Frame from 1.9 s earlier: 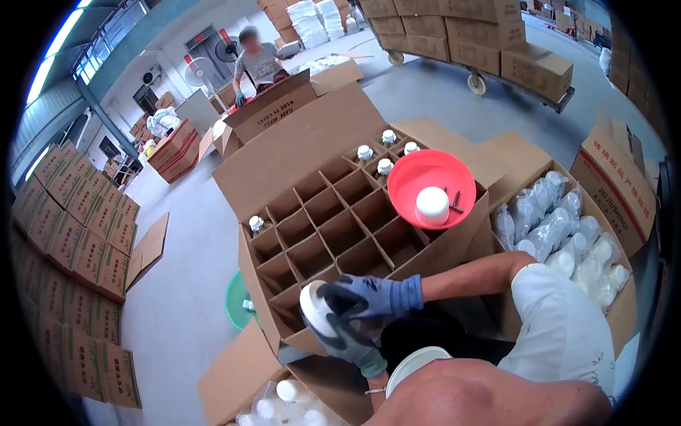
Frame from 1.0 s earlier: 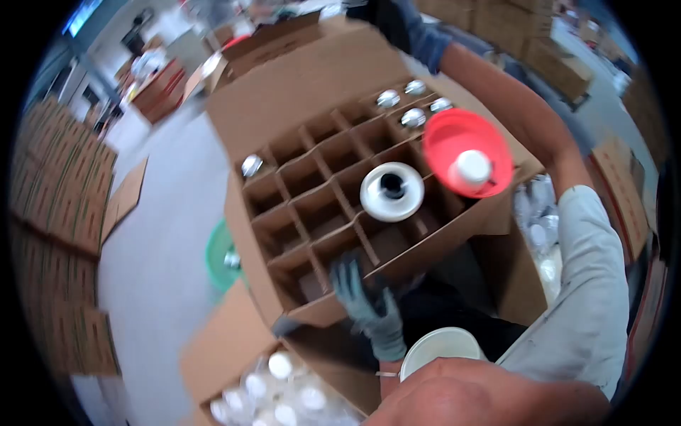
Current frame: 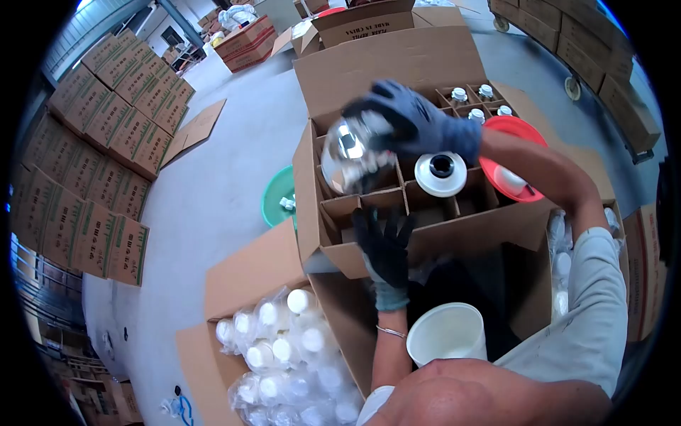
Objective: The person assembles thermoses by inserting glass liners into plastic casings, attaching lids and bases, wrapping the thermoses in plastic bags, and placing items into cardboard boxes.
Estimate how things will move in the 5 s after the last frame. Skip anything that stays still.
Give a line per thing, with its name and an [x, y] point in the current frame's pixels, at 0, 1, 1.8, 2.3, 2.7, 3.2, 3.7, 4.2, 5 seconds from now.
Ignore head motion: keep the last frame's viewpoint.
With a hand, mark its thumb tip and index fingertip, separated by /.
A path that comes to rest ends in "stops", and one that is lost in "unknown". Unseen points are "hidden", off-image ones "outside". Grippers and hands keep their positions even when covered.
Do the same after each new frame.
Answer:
white thermos casing with handle: [447, 335] [418, 374] [427, 315] [421, 324] [461, 366] [461, 367] [461, 367] [461, 367] [487, 375]
white thermos base with black center: [441, 173] [441, 173] [441, 173] [441, 173] [437, 172] [423, 246] [451, 308] [438, 348] [511, 369]
silver glass liner: [356, 152] hidden [468, 292] [515, 338] [466, 353] [479, 371] hidden hidden hidden
left hand: [368, 231]/[367, 210] [407, 394]/[391, 373] [436, 333]/[421, 316] [368, 330]/[366, 309] [457, 353]/[457, 339] [436, 285]/[454, 250] [476, 353]/[480, 322] [459, 372]/[466, 350] [454, 377]/[452, 362]
right hand: [373, 149]/[354, 115] [492, 407]/[480, 365] [478, 355]/[489, 291] [529, 355]/[499, 301] [451, 183]/[441, 163] [454, 273]/[457, 240] [466, 300]/[453, 305] [452, 354]/[440, 339] [523, 377]/[530, 359]

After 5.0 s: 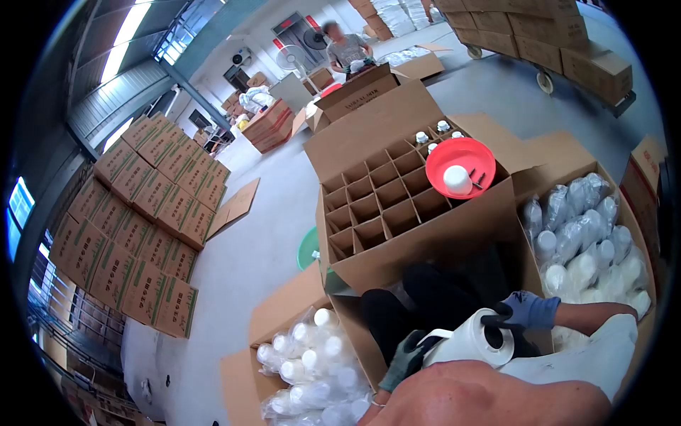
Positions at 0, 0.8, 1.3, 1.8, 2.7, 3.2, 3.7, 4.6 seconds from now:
white thermos casing with handle: [466, 343] [461, 337] [459, 291] [449, 286] [380, 241] [368, 258] [405, 330] [382, 324]
white thermos base with black center: [493, 337] [490, 311] [493, 278] [483, 265] hidden hidden [400, 371] [389, 289]
white thermos cup lid: [458, 179] [458, 179] [458, 179] [458, 179] [437, 172] [438, 242] [409, 279] hidden
small dark metal pronged tool: [477, 181] [477, 181] [477, 181] [477, 181] [477, 181] [477, 181] [477, 181] [396, 284]
left hand: [429, 343]/[428, 332] [428, 332]/[432, 317] [438, 297]/[445, 284] [418, 290]/[423, 271] [405, 268]/[403, 255] [422, 277]/[408, 265] [353, 326]/[350, 319] [353, 311]/[353, 312]
right hand: [485, 328]/[500, 318] [488, 312]/[479, 289] [480, 245]/[463, 256] [479, 241]/[462, 251] [442, 185]/[428, 155] [437, 243]/[427, 227] [426, 218]/[425, 210] [411, 284]/[393, 276]

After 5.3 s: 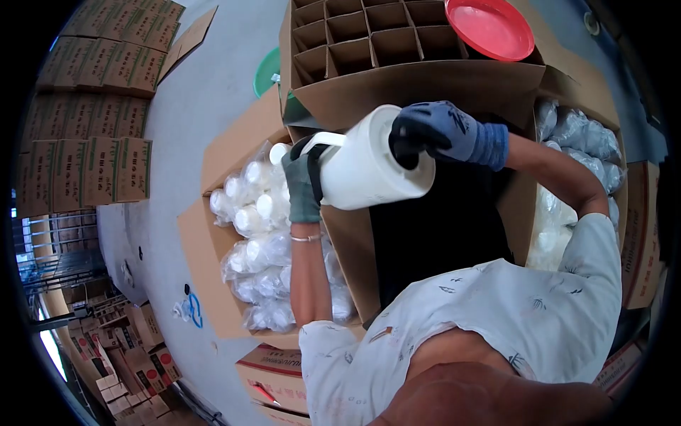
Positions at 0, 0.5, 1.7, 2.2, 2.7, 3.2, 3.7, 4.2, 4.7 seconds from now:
white thermos casing with handle: [362, 168] [348, 156] [432, 229] [432, 229] [432, 229] [432, 229] [432, 229] [421, 233] [230, 237]
white thermos base with black center: [402, 149] [370, 122] hidden hidden hidden hidden hidden hidden hidden
white thermos cup lid: hidden hidden [414, 169] [414, 169] [414, 169] [414, 169] [414, 169] [392, 179] [206, 274]
small dark metal pronged tool: [396, 116] [393, 100] hidden [501, 41] stops
clear plastic bag: hidden hidden [243, 172] [238, 165] [294, 73] [356, 93] [405, 178] [404, 222] [223, 247]
left hand: [320, 150]/[324, 142] [292, 154]/[299, 147] [329, 199]/[331, 183] [230, 168]/[231, 160] [268, 97]/[260, 70] [341, 125]/[332, 108] [402, 270]/[399, 246] [382, 243]/[371, 243] [240, 270]/[240, 262]
right hand: [418, 147]/[394, 130] [416, 101]/[403, 81] [489, 25]/[485, 16] [441, 59]/[432, 41] [310, 39]/[310, 52] [422, 85]/[413, 60] [471, 225]/[470, 211] [485, 275]/[480, 257] [352, 198]/[331, 185]

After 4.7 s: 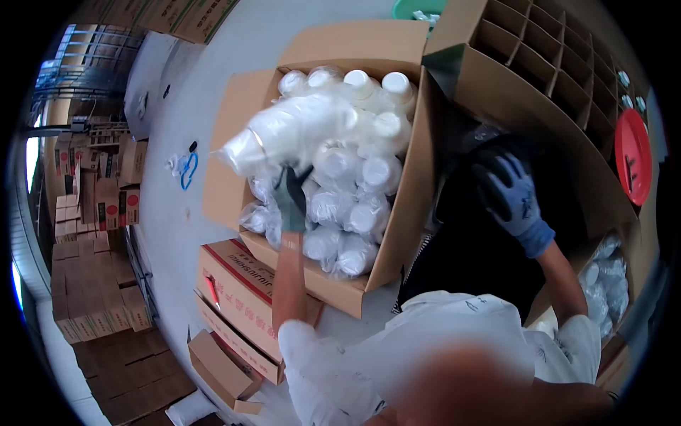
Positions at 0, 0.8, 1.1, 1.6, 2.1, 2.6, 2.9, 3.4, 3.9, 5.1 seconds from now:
white thermos casing with handle: [298, 128] [287, 118] stops
white thermos cup lid: [245, 152] [282, 115] stops
clear plastic bag: [285, 134] [279, 115] stops
white thermos casing with handle: [397, 94] [397, 94] [398, 102] [417, 58] [523, 258] [521, 267] [534, 269] [522, 270] [562, 174] [525, 164]
white thermos cup lid: [396, 84] [396, 84] [391, 95] outside [553, 193] [538, 209] [541, 211] [631, 167] stops
left hand: [288, 170]/[292, 160] [384, 93]/[380, 89] [387, 112]/[380, 110] [361, 58]/[366, 52] [553, 161]/[554, 147] [532, 209]/[529, 177] [552, 219]/[548, 172] [547, 234]/[558, 199] [540, 162]/[524, 111] [469, 218]/[475, 183]
right hand: [483, 195]/[478, 169] [494, 154]/[491, 132] [498, 152]/[498, 132] [518, 140]/[537, 97] [556, 230]/[596, 195] [561, 234]/[567, 194] [586, 220]/[596, 192] [635, 171]/[650, 170] [617, 218]/[613, 185] [618, 223]/[622, 188]

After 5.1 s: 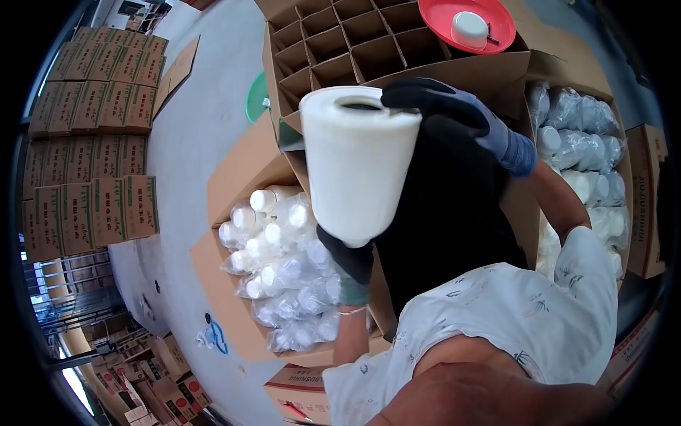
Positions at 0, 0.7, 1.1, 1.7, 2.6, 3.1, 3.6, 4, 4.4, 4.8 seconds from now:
white thermos casing with handle: [358, 170] [413, 220] [423, 229] [416, 216] stops
white thermos cup lid: [469, 30] [469, 30] [469, 30] [469, 30] [469, 30] [472, 20] [357, 13] [355, 19] stops
white thermos base with black center: [360, 105] [421, 169] [411, 177] [404, 182] [360, 57] [348, 62] [349, 64] [357, 67] [360, 59] [360, 62]
silver glass liner: hidden hidden hidden hidden hidden hidden [446, 9] [441, 10] outside [392, 34]
red plastic basin: [467, 21] [467, 21] [467, 21] [467, 21] [467, 21] [467, 17] [343, 19] stops
left hand: [369, 240]/[341, 220] [381, 191]/[375, 181] [374, 176]/[374, 169] [364, 209]/[356, 184] [407, 132]/[402, 102] [363, 79]/[337, 60] [372, 82]/[352, 61] [369, 81]/[357, 60] [365, 78]/[352, 60] [339, 77]/[345, 57]
right hand: [427, 133]/[398, 105] [434, 221]/[432, 182] [424, 208]/[416, 189] [444, 170]/[429, 153] [361, 37]/[364, 30] [440, 41]/[431, 18] [358, 41]/[354, 38] [433, 13]/outside [445, 0]/outside [445, 30]/outside

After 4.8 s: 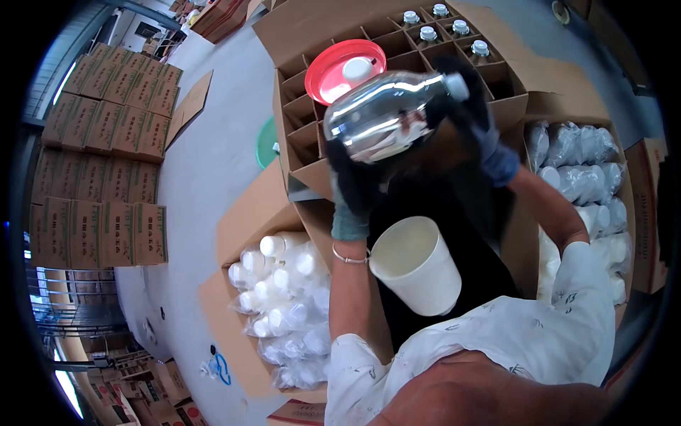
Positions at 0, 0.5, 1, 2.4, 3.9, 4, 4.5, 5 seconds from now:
white thermos casing with handle: [417, 266] [417, 266] [379, 307] [372, 232] [414, 285] stops
white thermos base with black center: [364, 122] [365, 126] [365, 126] [365, 126] [334, 177] [340, 179] [402, 251] [410, 276]
silver glass liner: [388, 114] [353, 252] [395, 310] [372, 196] [409, 274] [409, 274] hidden hidden
left hand: [341, 152]/[347, 126] [328, 251]/[313, 221] [377, 324]/[359, 308] [379, 246]/[366, 233] [307, 207]/[330, 173] [320, 215]/[339, 181] [402, 280]/[395, 249] [412, 307]/[404, 268]
right hand: [440, 101]/[445, 60] [457, 256]/[446, 218] [410, 337]/[366, 291] [376, 237]/[342, 182] [367, 196]/[343, 165] [363, 205]/[343, 169] [411, 194]/[406, 183] [383, 269]/[377, 260]

